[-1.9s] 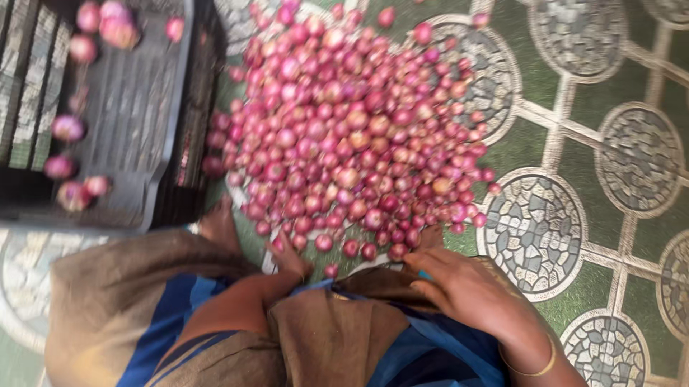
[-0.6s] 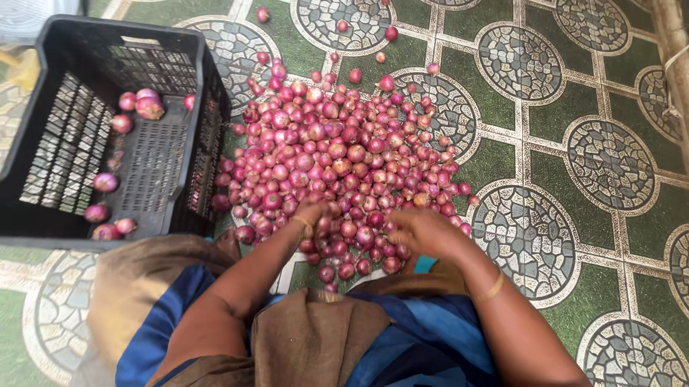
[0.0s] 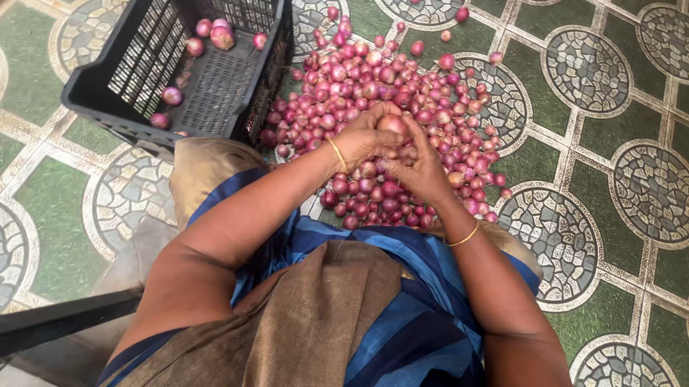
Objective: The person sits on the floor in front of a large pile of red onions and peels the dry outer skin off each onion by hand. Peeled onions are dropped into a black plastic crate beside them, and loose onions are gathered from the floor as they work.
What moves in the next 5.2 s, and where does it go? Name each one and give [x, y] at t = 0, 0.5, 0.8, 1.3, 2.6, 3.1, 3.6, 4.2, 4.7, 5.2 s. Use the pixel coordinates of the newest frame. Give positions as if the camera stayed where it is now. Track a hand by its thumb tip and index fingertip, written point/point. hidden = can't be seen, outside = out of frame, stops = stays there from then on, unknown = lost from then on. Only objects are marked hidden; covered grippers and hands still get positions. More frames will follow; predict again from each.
pinkish red onion: [392, 127] [295, 110] [239, 100] stops
dark purple-red onion: hidden hidden hidden hidden hidden [365, 92] [384, 120] [401, 112] [393, 127] [327, 110]
left hand: [395, 137]/[399, 117] [268, 91]/[243, 56] [301, 142]/[320, 103] [299, 187]/[307, 177] [293, 206]/[294, 203] [360, 125]/[354, 59] [394, 148]/[389, 109] [388, 145]/[389, 134] [384, 164]/[387, 105] [293, 101]/[284, 86]
right hand: [386, 165]/[404, 119] [399, 183]/[398, 165] [388, 166]/[386, 153] [317, 205]/[313, 203] [343, 169]/[341, 151] [368, 112]/[365, 80] [400, 124]/[394, 103] [424, 110]/[414, 103] [413, 121]/[405, 115] [386, 147]/[382, 144]

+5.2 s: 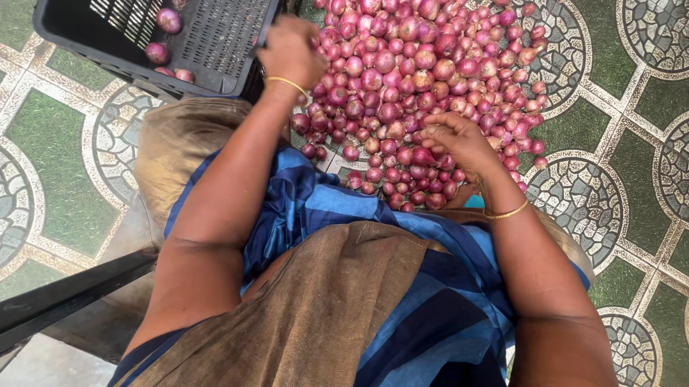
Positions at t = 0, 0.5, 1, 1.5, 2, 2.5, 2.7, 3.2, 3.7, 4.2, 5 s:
dark purple-red onion: [375, 92] [296, 63] [215, 35] [215, 35] hidden hidden hidden hidden hidden hidden hidden
pink and white onion: hidden hidden hidden hidden [394, 62] [433, 99] [436, 95] [440, 114] [438, 111] [442, 109] [449, 108]
red onion with pointed tip: hidden hidden hidden hidden hidden [466, 133] [451, 147] [435, 158] [443, 152] [446, 151] [451, 147]
left hand: [326, 61]/[316, 42] [332, 40]/outside outside outside [394, 90]/[393, 20] [446, 122]/[454, 92] [447, 111]/[453, 85] [445, 105]/[442, 84] [435, 118]/[435, 94] [439, 121]/[432, 104] [439, 132]/[441, 102]
right hand: [431, 128]/[425, 121] [418, 156]/[420, 147] [376, 117]/[372, 82] [380, 118]/[381, 85] [415, 41]/[398, 23] [475, 109]/[463, 96] [451, 134]/[450, 92] [423, 137]/[440, 91] [432, 134]/[442, 94] [434, 136]/[440, 101] [438, 138]/[459, 89]

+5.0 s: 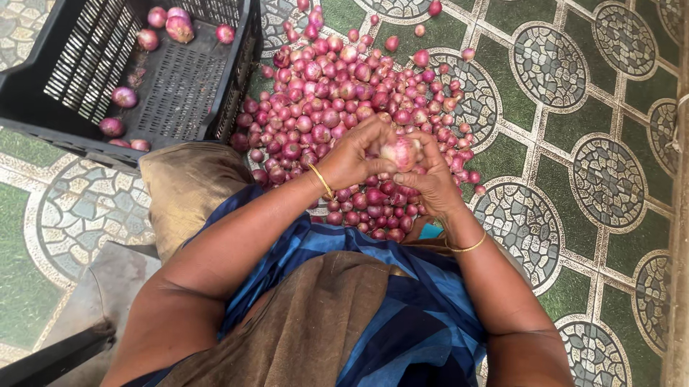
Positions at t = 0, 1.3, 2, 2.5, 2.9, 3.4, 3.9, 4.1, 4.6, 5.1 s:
pink and white onion: [399, 153] [405, 163] [387, 180] [398, 185] [402, 176] [405, 170] [403, 170] [400, 159] [406, 153] [406, 169]
red onion with pointed tip: [407, 186] [424, 179] [418, 200] [415, 214] [414, 210] [423, 203] [409, 206] [411, 194] [398, 187] [365, 161]
left hand: [394, 174]/[392, 148] [397, 193]/[401, 155] [381, 196]/[401, 169] [385, 204]/[396, 189] [385, 201]/[394, 190] [390, 194]/[395, 148] [380, 191]/[382, 189] [367, 204]/[374, 200] [387, 211]/[413, 177] [364, 145]/[375, 150]
right hand: [394, 179]/[405, 137] [396, 189]/[407, 141] [388, 204]/[386, 161] [394, 201]/[387, 163] [399, 188]/[389, 160] [425, 184]/[403, 151] [416, 181]/[396, 155] [423, 156]/[397, 153] [426, 152]/[402, 147] [429, 155]/[403, 150]

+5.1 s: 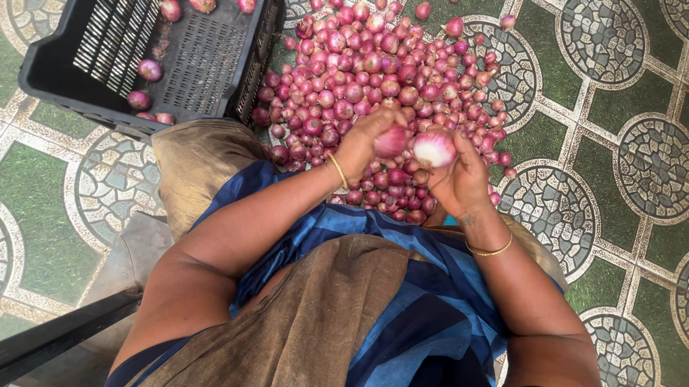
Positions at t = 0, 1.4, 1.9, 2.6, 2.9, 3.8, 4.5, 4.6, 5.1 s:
pink and white onion: [434, 148] hidden [200, 111] stops
red onion with pointed tip: [390, 140] [200, 85] [238, 77] [219, 46] [211, 31] stops
large red onion: hidden hidden hidden hidden hidden [412, 96] [443, 130] [443, 130] [425, 126]
small pink onion: hidden hidden hidden hidden hidden [390, 110] [404, 131] [405, 133] [391, 126]
left hand: [391, 122]/[401, 128] [162, 58]/[173, 62] [268, 84]/[257, 70] [310, 126]/[284, 122] [317, 129]/[299, 132] [407, 102]/[410, 94] [428, 140]/[440, 106] [427, 144]/[440, 106] [409, 151]/[427, 102]
right hand: [460, 134]/[432, 128] [391, 149]/[388, 121] [409, 158]/[402, 136] [422, 145]/[416, 127] [414, 137]/[408, 119] [435, 127]/[448, 92] [429, 153]/[449, 107] [424, 152]/[448, 111] [416, 153]/[435, 100]

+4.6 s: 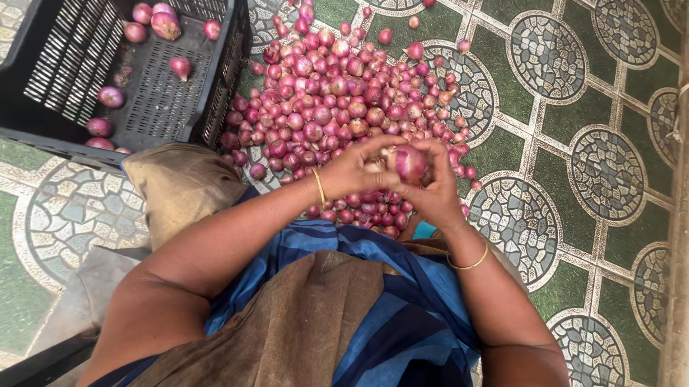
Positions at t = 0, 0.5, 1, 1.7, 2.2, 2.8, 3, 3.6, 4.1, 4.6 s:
large red onion: [409, 163] [392, 161] [391, 152] [399, 162] [396, 165] [395, 160] [387, 158] [380, 158] [361, 145] [175, 102]
small pink onion: [374, 167] [359, 162] [361, 162] [361, 167] [364, 172] [358, 151] [362, 161] [354, 180] [347, 174] [200, 117]
left hand: [395, 177]/[405, 141] [378, 186]/[392, 139] [387, 174]/[395, 129] [379, 176]/[396, 136] [383, 187]/[381, 160] [386, 157]/[380, 144] [385, 178]/[389, 139] [368, 143]/[383, 147] [360, 143]/[368, 137] [175, 86]/[176, 96]
right hand: [392, 185]/[412, 146] [385, 187]/[399, 137] [391, 176]/[408, 128] [385, 184]/[404, 137] [385, 188]/[395, 142] [421, 147]/[386, 151] [419, 146]/[379, 160] [394, 159]/[396, 140] [383, 166]/[381, 159] [411, 154]/[412, 147]

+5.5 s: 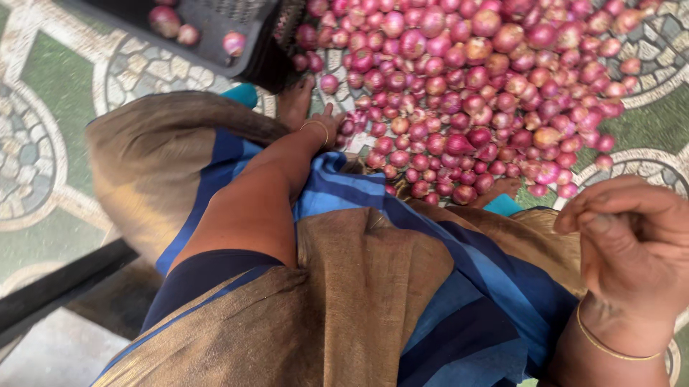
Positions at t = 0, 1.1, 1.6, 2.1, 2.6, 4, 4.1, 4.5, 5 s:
small purple onion: hidden hidden [449, 80] [512, 138] [491, 113] [505, 151] [527, 149] [530, 143] [460, 133]
small red onion: hidden hidden hidden [489, 181] [482, 152] [499, 191] [514, 191] [516, 185] [442, 167]
left hand: [335, 148]/[348, 124] [345, 108]/[355, 101] [458, 93]/[457, 88] [508, 141]/[503, 138] [484, 129]/[500, 112] [486, 121]/[501, 128] [479, 115]/[481, 130] [469, 132]/[479, 120] [459, 128]/[471, 123]
right hand: [594, 218]/[602, 219] [583, 177]/[588, 166] [600, 134]/[590, 119] [512, 168]/[498, 137] [469, 167]/[491, 126] [540, 144]/[494, 142] [561, 143]/[507, 138] [539, 153]/[538, 113] [482, 161]/[497, 117]

